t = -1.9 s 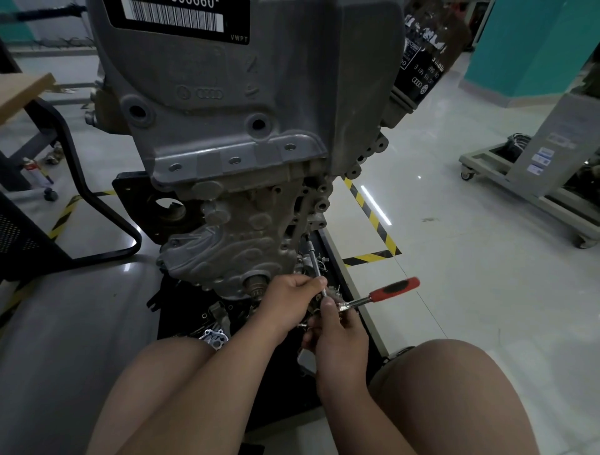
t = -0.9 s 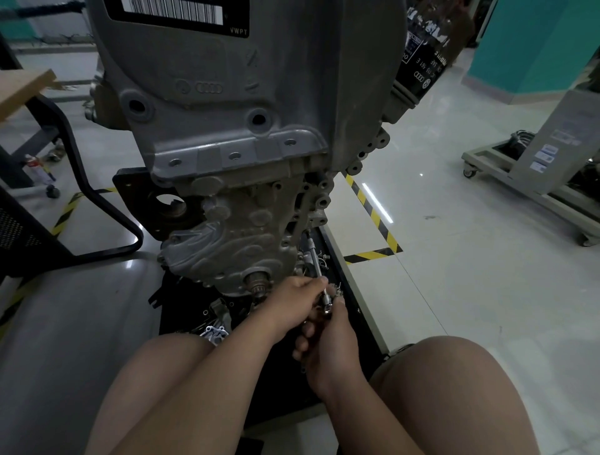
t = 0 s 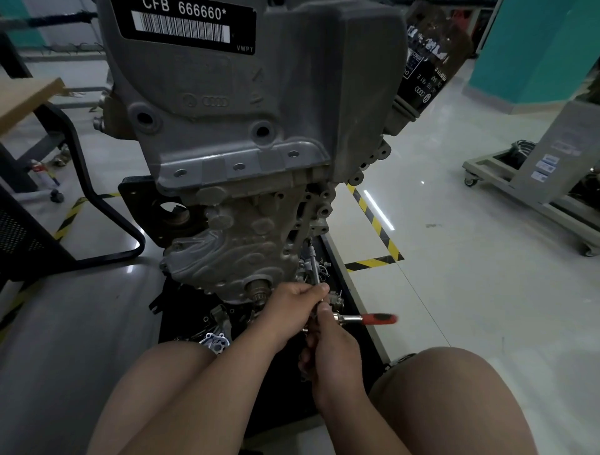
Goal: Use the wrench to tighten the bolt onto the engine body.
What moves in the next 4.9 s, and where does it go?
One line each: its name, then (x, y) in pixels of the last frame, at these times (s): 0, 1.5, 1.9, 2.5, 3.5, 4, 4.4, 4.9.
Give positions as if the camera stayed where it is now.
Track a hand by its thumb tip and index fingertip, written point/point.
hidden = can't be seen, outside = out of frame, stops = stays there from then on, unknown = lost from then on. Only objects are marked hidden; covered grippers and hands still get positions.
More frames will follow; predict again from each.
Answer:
red-handled ratchet wrench with extension: (339, 319) (320, 319) (335, 316) (324, 316) (338, 319) (337, 315) (326, 316) (327, 316)
right hand: (320, 303)/(306, 330) (326, 305)/(302, 324) (315, 306)/(313, 332) (332, 305)/(303, 326) (322, 304)/(302, 325) (316, 303)/(309, 321) (339, 304)/(302, 324) (336, 302)/(309, 328)

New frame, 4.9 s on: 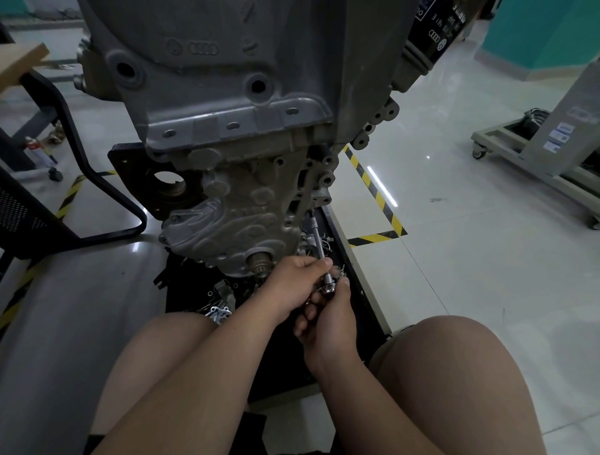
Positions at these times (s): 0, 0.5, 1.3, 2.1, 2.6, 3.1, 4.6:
red-handled ratchet wrench with extension: (329, 287) (341, 283) (329, 287) (340, 284) (329, 283) stops
right hand: (339, 274)/(311, 299) (320, 277)/(319, 290) (341, 276)/(305, 298) (318, 276)/(318, 295) (339, 274)/(309, 284) (336, 275)/(300, 297) (339, 275)/(306, 302)

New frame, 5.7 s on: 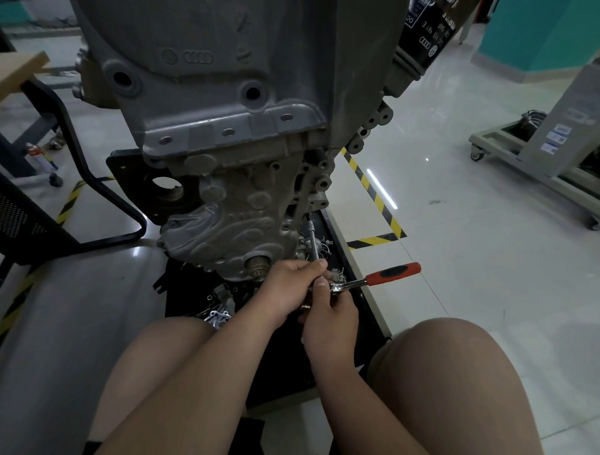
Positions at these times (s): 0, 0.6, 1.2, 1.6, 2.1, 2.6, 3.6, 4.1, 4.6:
red-handled ratchet wrench with extension: (337, 287) (322, 290) (332, 290) (338, 290) (325, 290) (337, 292) (324, 289) (342, 290) (339, 286)
right hand: (323, 278)/(309, 284) (332, 279)/(301, 308) (311, 280)/(305, 307) (325, 274)/(303, 300) (335, 275)/(304, 304) (319, 275)/(305, 302) (333, 276)/(300, 300) (329, 274)/(302, 289) (323, 273)/(312, 282)

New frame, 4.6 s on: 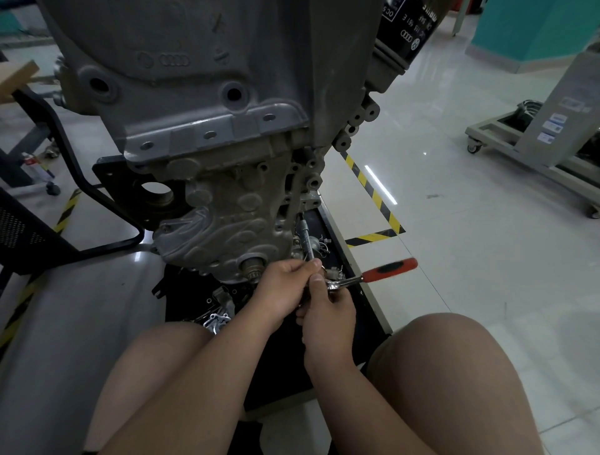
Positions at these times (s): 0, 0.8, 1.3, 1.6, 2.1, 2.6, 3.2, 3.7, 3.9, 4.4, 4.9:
red-handled ratchet wrench with extension: (334, 285) (335, 293) (338, 289) (320, 287) (319, 288) (335, 284) (321, 289) (334, 289) (334, 287) (321, 289) (317, 288)
right hand: (317, 273)/(307, 282) (322, 274)/(296, 302) (324, 273)/(298, 291) (329, 273)/(292, 285) (329, 274)/(294, 304) (312, 276)/(310, 296) (329, 272)/(300, 296) (318, 275)/(298, 296) (312, 277)/(304, 295) (330, 274)/(292, 289) (322, 275)/(293, 300)

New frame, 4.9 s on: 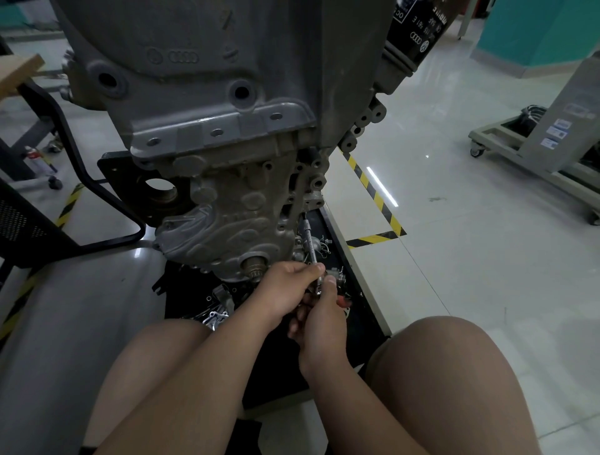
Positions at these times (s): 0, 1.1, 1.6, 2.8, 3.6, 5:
right hand: (324, 275)/(294, 300) (324, 276)/(292, 308) (319, 276)/(291, 312) (311, 276)/(300, 306) (329, 274)/(296, 304) (329, 275)/(289, 284)

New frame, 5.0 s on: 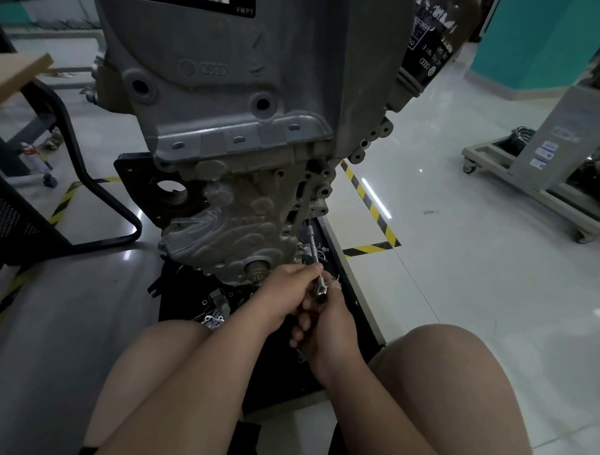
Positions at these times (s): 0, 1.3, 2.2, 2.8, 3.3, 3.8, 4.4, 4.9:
red-handled ratchet wrench with extension: (322, 294) (323, 288) (334, 289) (331, 290) (328, 292) (324, 293) (337, 293) (339, 296)
right hand: (331, 280)/(293, 288) (332, 279)/(300, 295) (316, 281)/(308, 289) (314, 283)/(311, 288) (336, 281)/(303, 300) (332, 279)/(308, 308) (317, 283)/(314, 312) (326, 281)/(300, 300)

